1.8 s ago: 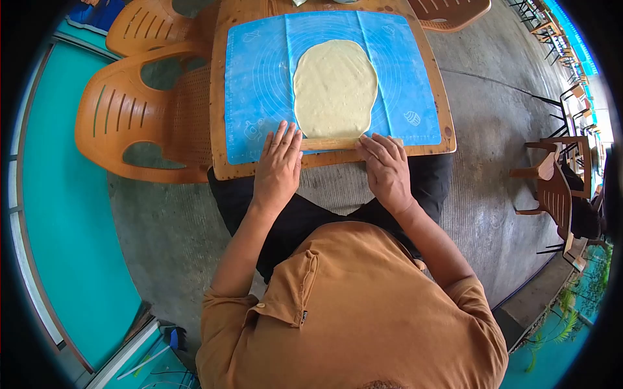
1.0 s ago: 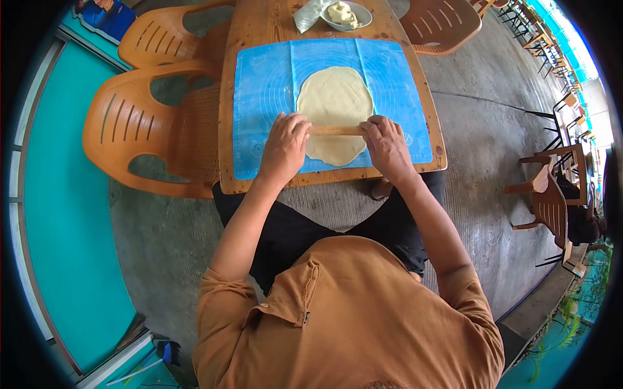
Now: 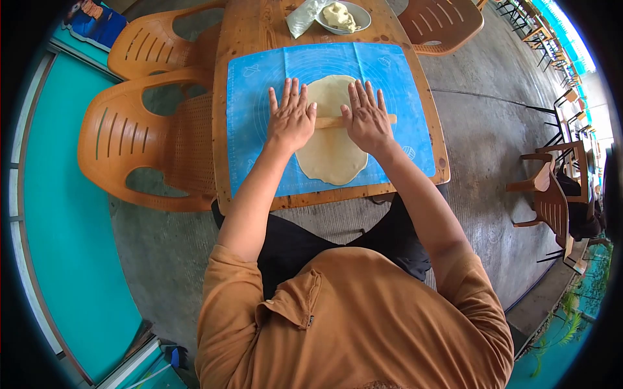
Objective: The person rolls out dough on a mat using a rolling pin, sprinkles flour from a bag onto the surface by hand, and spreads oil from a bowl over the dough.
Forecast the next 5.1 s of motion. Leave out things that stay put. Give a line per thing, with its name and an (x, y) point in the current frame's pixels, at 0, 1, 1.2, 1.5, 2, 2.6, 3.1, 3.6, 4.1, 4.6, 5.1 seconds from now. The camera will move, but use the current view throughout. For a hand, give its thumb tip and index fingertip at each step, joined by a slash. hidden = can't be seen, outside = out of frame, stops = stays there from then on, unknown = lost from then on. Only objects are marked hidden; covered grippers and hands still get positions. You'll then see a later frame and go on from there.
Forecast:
wooden rolling pin: (335, 123) (336, 103) (335, 96) (333, 90) (335, 80) (333, 70) (341, 62) (359, 147) (359, 155) (356, 134) (352, 123)
left hand: (314, 101)/(301, 81) (331, 72)/(318, 55) (327, 59)/(315, 44) (328, 67)/(317, 56) (327, 53)/(316, 36) (322, 33)/(320, 23) (320, 38)/(316, 42) (338, 139)/(333, 131) (347, 149)/(342, 121) (345, 107)/(334, 81) (346, 87)/(337, 70)
right hand: (344, 104)/(353, 81) (338, 85)/(346, 67) (337, 73)/(345, 58) (333, 59)/(345, 46) (343, 56)/(354, 44) (355, 34)/(359, 30) (363, 68)/(363, 57) (388, 151)/(389, 137) (368, 144)/(379, 120) (366, 102)/(377, 82) (368, 77)/(380, 65)

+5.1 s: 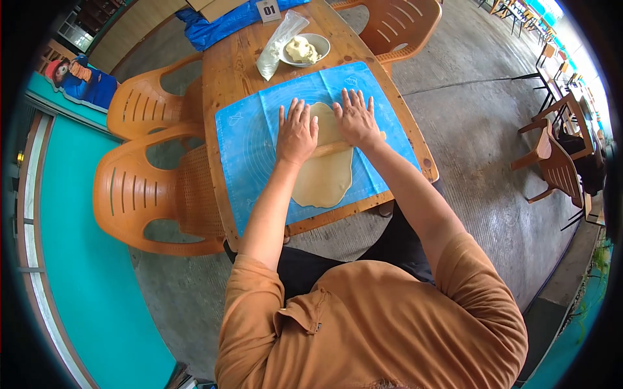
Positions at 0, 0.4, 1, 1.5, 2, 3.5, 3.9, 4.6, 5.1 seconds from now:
wooden rolling pin: (332, 148) (334, 146) (328, 132) (322, 118) (319, 118) (290, 166) (290, 148) (285, 144) (284, 123)
left hand: (317, 116)/(306, 103) (320, 123)/(309, 109) (315, 103)/(301, 83) (308, 160)/(298, 140) (324, 200)/(299, 180) (289, 202)/(283, 190) stops
right hand: (335, 102)/(346, 87) (336, 99)/(346, 82) (333, 106)/(339, 89) (324, 80)/(330, 71) (339, 121)/(333, 108) (274, 157)/(276, 130) (267, 125)/(273, 103) (273, 142)/(278, 117) (263, 100)/(274, 81)

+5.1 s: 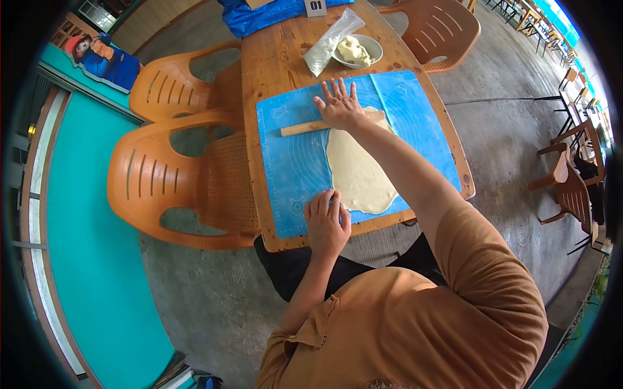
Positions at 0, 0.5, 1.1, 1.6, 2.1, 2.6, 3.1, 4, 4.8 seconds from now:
wooden rolling pin: (333, 123) (332, 120) (333, 107) (369, 141) (374, 136) (407, 122) (399, 151) (379, 182) (379, 182)
left hand: (342, 204)/(337, 191) (341, 204)/(335, 191) (341, 204)/(335, 191) (343, 206)/(337, 192) (344, 206)/(338, 193) (344, 205)/(338, 192) (342, 203)/(334, 186) (359, 196)/(350, 173) (358, 196)/(350, 173)
right hand: (314, 96)/(325, 78) (329, 111)/(330, 97) (336, 112)/(331, 102) (373, 145)/(368, 131) (379, 138)/(377, 126) (408, 126)/(409, 117) (403, 156)/(402, 146) (394, 154)/(384, 143) (390, 148)/(388, 141)

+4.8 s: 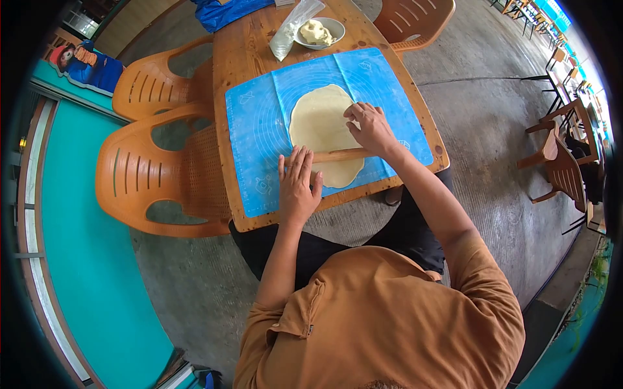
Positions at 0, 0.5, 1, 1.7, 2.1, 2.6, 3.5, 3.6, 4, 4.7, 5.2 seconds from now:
right hand: (351, 121)/(348, 114) (352, 123)/(341, 109) (364, 108)/(362, 88) (350, 126)/(348, 119) (347, 124)/(347, 120) (345, 122)/(347, 119) (446, 89)/(449, 85) (446, 90)/(447, 86) (416, 89)/(412, 82) (336, 114)/(334, 109) (339, 112)/(341, 109)

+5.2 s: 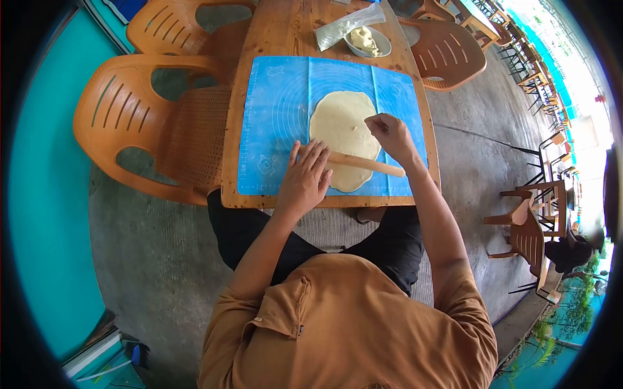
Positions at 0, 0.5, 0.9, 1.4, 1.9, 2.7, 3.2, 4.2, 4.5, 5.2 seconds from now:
wooden rolling pin: (350, 160) (351, 161) (352, 160) (352, 160) (352, 160) (352, 160) (352, 160) (350, 160) (351, 149) (354, 122)
right hand: (368, 121)/(369, 119) (371, 125)/(370, 117) (374, 128)/(372, 117) (375, 128)/(372, 117) (373, 131)/(375, 129) (369, 132)/(369, 129) (367, 129)/(370, 128) (371, 160)/(377, 138) (371, 142)/(380, 122) (379, 83)/(389, 73)

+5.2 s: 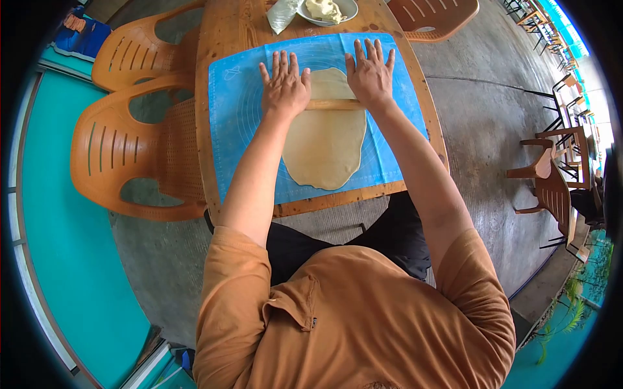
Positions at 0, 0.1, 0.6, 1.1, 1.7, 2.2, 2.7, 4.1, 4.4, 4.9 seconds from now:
wooden rolling pin: (330, 104) (330, 103) (332, 112) (331, 123) (330, 106) (331, 97) (331, 92) (332, 75) (330, 79) (330, 72)
left hand: (308, 67)/(290, 49) (308, 65)/(289, 49) (307, 81)/(293, 62) (308, 102)/(294, 82) (307, 69)/(290, 51) (317, 57)/(302, 40) (314, 54)/(296, 38) (318, 24)/(314, 27) (312, 31)/(306, 38) (316, 21)/(308, 29)
right hand: (347, 53)/(359, 37) (347, 52)/(359, 38) (350, 74)/(360, 57) (352, 93)/(362, 74) (338, 80)/(351, 59) (338, 63)/(349, 48) (334, 65)/(348, 48) (345, 36)/(352, 39) (346, 43)/(355, 40) (346, 44)/(354, 33)

